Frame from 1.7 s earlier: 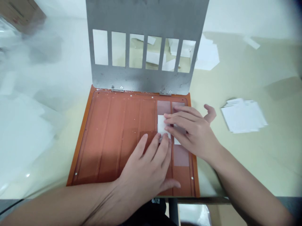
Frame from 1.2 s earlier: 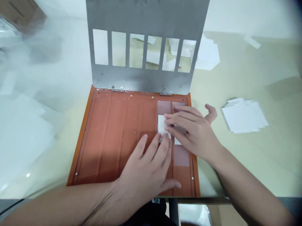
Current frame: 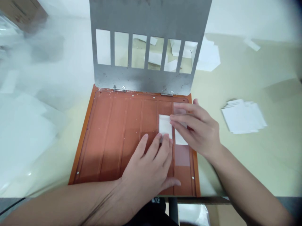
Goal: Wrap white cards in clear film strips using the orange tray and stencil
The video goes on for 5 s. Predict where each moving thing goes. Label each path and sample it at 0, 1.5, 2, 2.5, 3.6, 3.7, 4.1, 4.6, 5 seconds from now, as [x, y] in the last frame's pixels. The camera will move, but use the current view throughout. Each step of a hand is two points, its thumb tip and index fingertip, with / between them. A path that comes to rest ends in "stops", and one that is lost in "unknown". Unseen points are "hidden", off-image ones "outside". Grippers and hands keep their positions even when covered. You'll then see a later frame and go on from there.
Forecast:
right hand: [176, 122]/[170, 119] [175, 129]/[168, 132] [176, 129]/[168, 133] [177, 129]/[168, 132] [176, 130]/[168, 134] [176, 130]/[167, 134] [174, 134]/[168, 139] [172, 128]/[163, 119] [180, 127]/[170, 127]

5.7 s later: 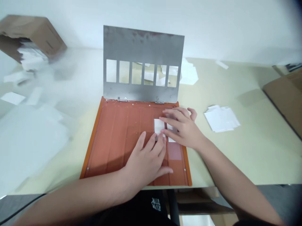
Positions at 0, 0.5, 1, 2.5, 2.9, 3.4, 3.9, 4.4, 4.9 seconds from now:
white card with clear film strip: [159, 128] [161, 129] [185, 111] hidden hidden hidden hidden hidden hidden
left hand: [172, 168]/[165, 141] [175, 169]/[165, 145] [176, 171]/[167, 148] [163, 132]/[170, 126] [163, 124]/[169, 119] [169, 135]/[170, 120] [170, 137]/[171, 120] [171, 136]/[171, 121] [174, 144]/[172, 122]
right hand: [163, 129]/[160, 121] [162, 128]/[162, 124] [189, 101]/[185, 100] [182, 157]/[182, 137] [176, 141]/[187, 125] [174, 144]/[185, 126] [175, 143]/[182, 126] stops

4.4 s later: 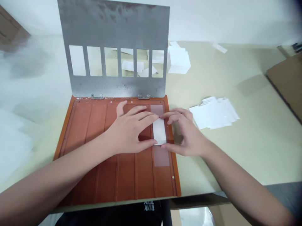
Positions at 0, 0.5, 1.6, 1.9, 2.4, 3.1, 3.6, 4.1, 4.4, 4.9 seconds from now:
left hand: [156, 139]/[157, 120] [159, 149]/[158, 121] [159, 152]/[159, 122] [159, 150]/[159, 124] [158, 144]/[159, 120] [157, 145]/[158, 123] [157, 145]/[158, 124] [158, 141]/[157, 125] [156, 138]/[156, 127] [155, 136]/[156, 127]
right hand: [162, 146]/[169, 126] [162, 146]/[169, 126] [163, 145]/[169, 126] [163, 145]/[168, 126] [163, 145]/[168, 126] [163, 145]/[168, 126] [163, 145]/[168, 126] [163, 145]/[168, 127] [163, 145]/[168, 126] [163, 153]/[166, 141]

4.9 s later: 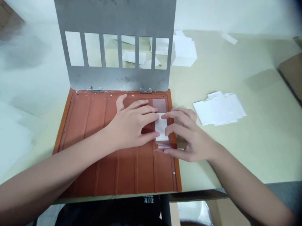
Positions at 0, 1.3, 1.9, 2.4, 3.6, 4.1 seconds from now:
left hand: [156, 131]/[157, 122] [159, 136]/[157, 123] [160, 137]/[158, 124] [161, 136]/[159, 124] stops
right hand: [164, 148]/[168, 137] [165, 125]/[166, 127] [165, 124]/[167, 126] [164, 124]/[163, 117] stops

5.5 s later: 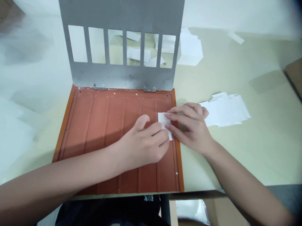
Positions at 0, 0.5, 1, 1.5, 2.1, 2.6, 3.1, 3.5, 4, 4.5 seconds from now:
left hand: [160, 135]/[161, 138] [158, 147]/[166, 136] [163, 154]/[166, 140] [165, 158]/[168, 139] [168, 163]/[168, 141] [167, 163]/[167, 140] [168, 163]/[168, 140] [168, 163]/[168, 140] [168, 163]/[167, 140] [167, 161]/[167, 140]
right hand: [168, 123]/[166, 119] [172, 121]/[171, 121] [176, 124]/[171, 127] [175, 127]/[169, 131] [175, 127]/[170, 130] [176, 126]/[169, 129] [176, 126]/[170, 130] [176, 126]/[170, 130] [178, 130]/[168, 132] [178, 125]/[168, 120]

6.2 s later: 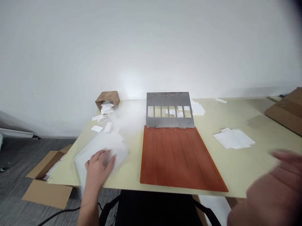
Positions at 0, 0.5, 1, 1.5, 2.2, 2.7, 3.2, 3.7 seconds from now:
large clear film sheet: [101, 154] [102, 156] [106, 152] [121, 130] [134, 115] [135, 118] [139, 117] [140, 113]
left hand: [112, 157]/[109, 152] [116, 165]/[112, 155] [118, 164]/[116, 155] [135, 130]/[129, 124] [148, 129]/[142, 125] [149, 129]/[145, 124] [146, 129]/[147, 130] [145, 129]/[147, 130]

